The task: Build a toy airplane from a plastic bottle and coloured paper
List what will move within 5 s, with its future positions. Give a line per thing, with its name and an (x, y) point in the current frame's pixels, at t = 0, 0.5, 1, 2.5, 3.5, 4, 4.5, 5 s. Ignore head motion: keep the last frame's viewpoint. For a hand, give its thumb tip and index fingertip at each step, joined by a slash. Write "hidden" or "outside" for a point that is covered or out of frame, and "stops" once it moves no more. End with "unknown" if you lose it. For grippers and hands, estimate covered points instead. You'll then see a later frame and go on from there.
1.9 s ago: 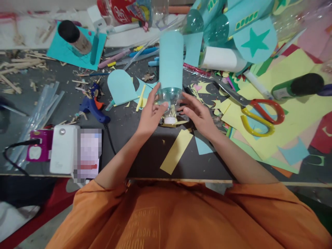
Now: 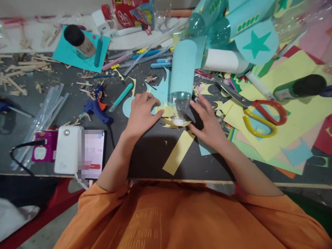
plastic bottle wrapped in light blue paper: (183, 78) (183, 78) (179, 90) (180, 110) stops
blue hot glue gun: (96, 108) (96, 108) (96, 108) (95, 74) (144, 82) (145, 83) (145, 83) (142, 83)
folded yellow paper tail piece: (164, 111) (154, 97) (142, 91) (158, 109) stops
rounded light blue paper cutout: (130, 107) hidden hidden (138, 109) stops
left hand: (162, 110)/(159, 107) (155, 99)/(148, 101) (143, 89)/(137, 74) (102, 97)/(94, 89) (150, 87)/(146, 90) (153, 88)/(148, 93) (153, 88)/(147, 93) (150, 89)/(145, 93)
right hand: (188, 124)/(189, 101) (190, 102)/(193, 78) (170, 99)/(177, 72) (178, 130)/(176, 100) (178, 131)/(172, 104) stops

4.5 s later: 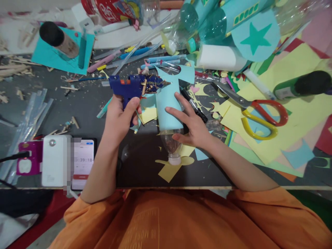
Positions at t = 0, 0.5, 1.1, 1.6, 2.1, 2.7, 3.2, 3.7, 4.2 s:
blue hot glue gun: (132, 88) (129, 88) (125, 89) (114, 86) (134, 90) (132, 90) (127, 89) (125, 89) (70, 92)
left hand: (140, 95)/(136, 99) (137, 96)/(133, 99) (136, 99)/(126, 102) (127, 93)/(121, 93) (141, 100)/(136, 102) (144, 100)/(134, 103) (136, 100)/(128, 103) (140, 100)/(126, 105) (89, 97)/(63, 98)

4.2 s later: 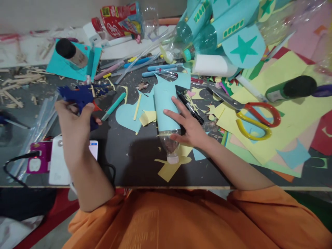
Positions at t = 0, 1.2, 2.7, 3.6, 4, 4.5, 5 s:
blue hot glue gun: (82, 98) (88, 112) stops
folded yellow paper tail piece: (148, 118) (135, 104) (155, 76) (158, 87) (157, 88) (159, 88) (165, 91)
left hand: (96, 102)/(74, 102) (129, 103)/(130, 101) (149, 81)/(146, 73) (156, 90)/(155, 86) (157, 91)/(153, 88) (156, 88)/(155, 89) (156, 89)/(157, 88)

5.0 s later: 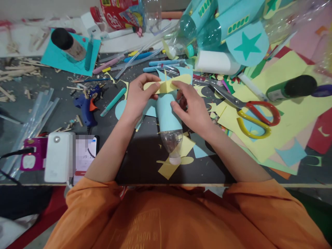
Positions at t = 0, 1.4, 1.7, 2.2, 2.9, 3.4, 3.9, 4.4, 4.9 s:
left hand: (158, 84)/(159, 84) (159, 86)/(159, 84) (160, 86)/(160, 85) (160, 86)/(159, 85) (162, 85)/(160, 84) (159, 86)/(160, 85) (159, 87)/(159, 85) (158, 87)/(159, 85) (159, 92)/(165, 92)
right hand: (170, 102)/(168, 84) (173, 100)/(168, 87) (175, 99)/(170, 86) (172, 103)/(169, 87) (172, 104)/(170, 89) (173, 104)/(170, 89) (172, 106)/(171, 90) (171, 106)/(173, 91) (172, 105)/(170, 89)

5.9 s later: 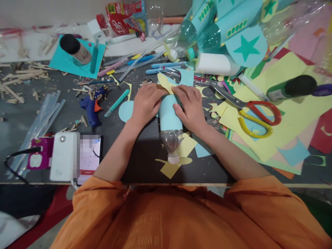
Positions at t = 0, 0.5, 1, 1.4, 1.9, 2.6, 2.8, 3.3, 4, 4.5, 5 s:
folded yellow paper tail piece: (168, 86) (168, 86) (170, 86) (170, 87) (170, 86) (169, 86) (169, 85) (175, 84) (175, 84) (178, 86) (176, 84)
left hand: (161, 97)/(169, 94) (161, 96)/(166, 90) (162, 97)/(166, 87) (163, 96)/(168, 84) (162, 97)/(168, 95) (162, 98)/(169, 94) (163, 98)/(169, 93) (162, 98)/(171, 89) (165, 101)/(173, 89) (167, 101)/(175, 91) (165, 102)/(171, 94)
right hand: (173, 106)/(168, 89) (173, 106)/(168, 88) (171, 105)/(180, 69) (171, 104)/(175, 70) (175, 107)/(179, 76) (174, 107)/(177, 77) (173, 106)/(175, 77) (171, 106)/(170, 90) (171, 106)/(170, 92) stops

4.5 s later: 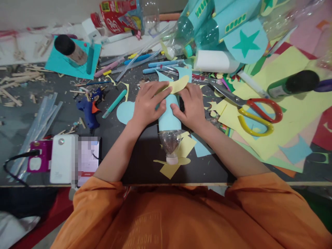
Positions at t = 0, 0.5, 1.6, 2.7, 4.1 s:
folded yellow paper tail piece: (175, 86) (173, 84) (168, 84) (173, 84) (175, 84)
left hand: (165, 102)/(173, 90) (163, 102)/(169, 93) (161, 97)/(165, 90) (164, 100)/(167, 97) (164, 101)/(168, 93)
right hand: (170, 106)/(170, 94) (170, 106)/(168, 93) (168, 107)/(164, 88) (168, 108)/(164, 95) (170, 108)/(169, 89)

